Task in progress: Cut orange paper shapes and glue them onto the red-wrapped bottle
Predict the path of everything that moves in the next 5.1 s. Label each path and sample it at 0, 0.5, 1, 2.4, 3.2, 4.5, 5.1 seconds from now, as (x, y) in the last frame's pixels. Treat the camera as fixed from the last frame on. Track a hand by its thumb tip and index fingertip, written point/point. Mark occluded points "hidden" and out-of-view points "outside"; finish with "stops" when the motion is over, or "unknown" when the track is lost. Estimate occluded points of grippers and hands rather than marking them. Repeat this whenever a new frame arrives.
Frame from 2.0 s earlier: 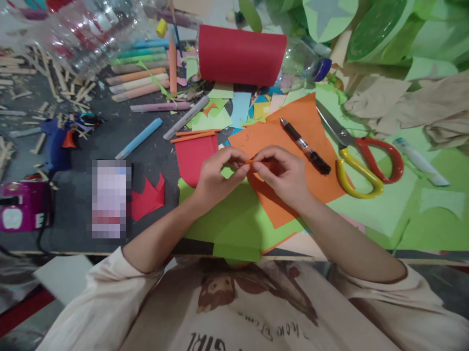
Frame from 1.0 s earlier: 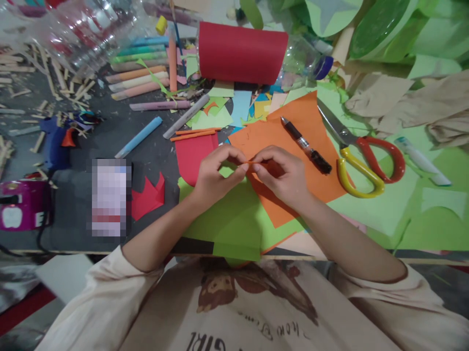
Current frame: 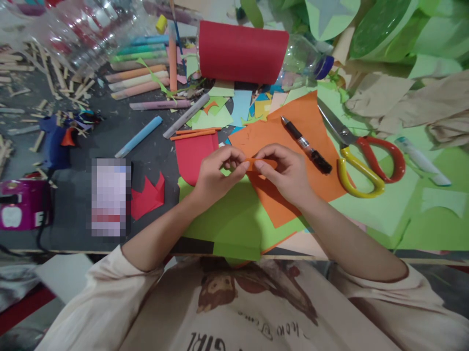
small rounded orange paper cutout: (251, 164) (246, 170) (244, 172) (203, 147) stops
large orange paper sheet: (292, 156) (292, 156) (292, 156) (292, 156) (297, 158) hidden (259, 190)
left hand: (253, 163)/(240, 169) (245, 160)/(239, 163) (248, 164)/(237, 149) (227, 146)/(230, 134) (260, 176)/(266, 167) unknown
right hand: (251, 163)/(257, 165) (243, 172)/(254, 176) (245, 166)/(254, 168) (239, 166)/(232, 150) (254, 153)/(239, 137) (268, 149)/(265, 118) (292, 210)/(298, 205)

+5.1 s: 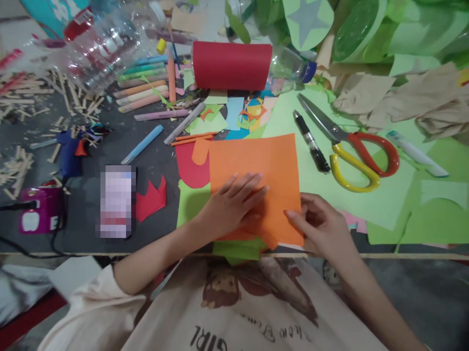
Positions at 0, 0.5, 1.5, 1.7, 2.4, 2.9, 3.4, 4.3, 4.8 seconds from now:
large orange paper sheet: (256, 189) (255, 193) (252, 203) stops
left hand: (256, 212)/(267, 188) (255, 214)/(267, 194) (253, 203)/(252, 175) (253, 205)/(247, 173) (253, 206)/(247, 176) (254, 206)/(247, 176) (254, 202)/(248, 175) (249, 199)/(247, 176) (222, 201)/(229, 181)
right hand: (288, 207)/(294, 202) (256, 163)/(251, 140) (256, 189)/(246, 175) (254, 188)/(248, 178) (255, 188)/(246, 179) (255, 187)/(247, 180) (255, 188)/(248, 184) (299, 184)/(283, 172) (301, 184)/(287, 180)

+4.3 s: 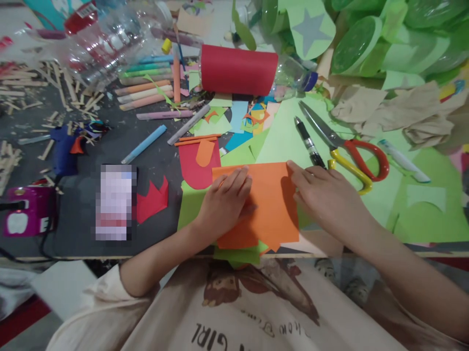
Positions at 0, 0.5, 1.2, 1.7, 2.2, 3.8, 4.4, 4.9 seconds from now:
large orange paper sheet: (256, 206) (256, 205) (257, 205) (278, 204) (266, 126) (263, 72) (263, 80) (264, 81)
red and yellow scissors: (339, 144) (339, 144) (339, 144) (339, 144) (341, 146) hidden (301, 208) (300, 208)
left hand: (251, 201)/(249, 178) (224, 202)/(231, 182) (227, 200)/(233, 183) (242, 173)/(246, 167) (220, 143)/(227, 137) (230, 149)/(222, 128) (231, 154)/(226, 133) (234, 155)/(226, 136)
right hand: (300, 187)/(285, 175) (302, 186)/(288, 182) (284, 182)/(283, 161) (301, 159)/(291, 151) (348, 181)/(351, 154) unknown

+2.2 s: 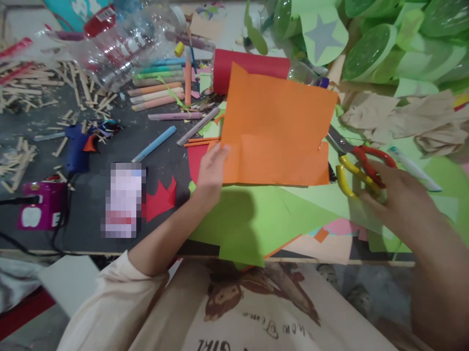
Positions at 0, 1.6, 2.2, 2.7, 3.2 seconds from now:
large orange paper sheet: (277, 130) (277, 77) (277, 84) stops
red and yellow scissors: (350, 151) hidden (310, 213) stops
left hand: (230, 145)/(236, 140) (240, 152)/(232, 130) (242, 156)/(236, 135) stops

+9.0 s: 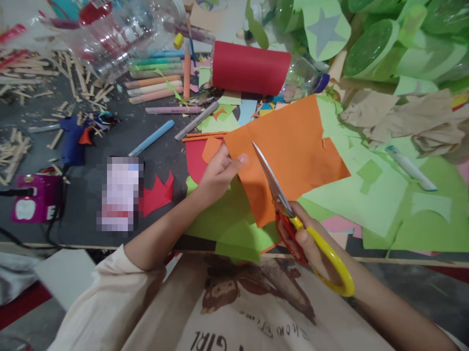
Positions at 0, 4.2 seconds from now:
large orange paper sheet: (289, 156) (352, 162)
left hand: (251, 154)/(250, 141) (242, 149)/(233, 150)

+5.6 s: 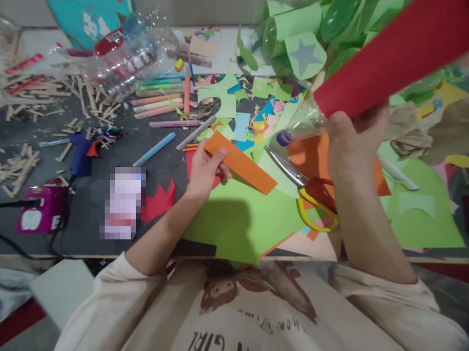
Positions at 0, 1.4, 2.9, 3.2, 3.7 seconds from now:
orange paper strip: (241, 163) (239, 148) (240, 152) (240, 149) (260, 175)
red-wrapped plastic bottle: (374, 73) (331, 129) (327, 122) (288, 107) (275, 94)
left hand: (232, 149)/(216, 149) (200, 147)/(230, 169) (233, 153)/(224, 141) (228, 147)/(230, 141) (257, 178)/(254, 160)
right hand: (329, 123)/(356, 100) (307, 150)/(310, 136) (315, 141)/(299, 140) (302, 147)/(291, 136) (258, 181)/(261, 164)

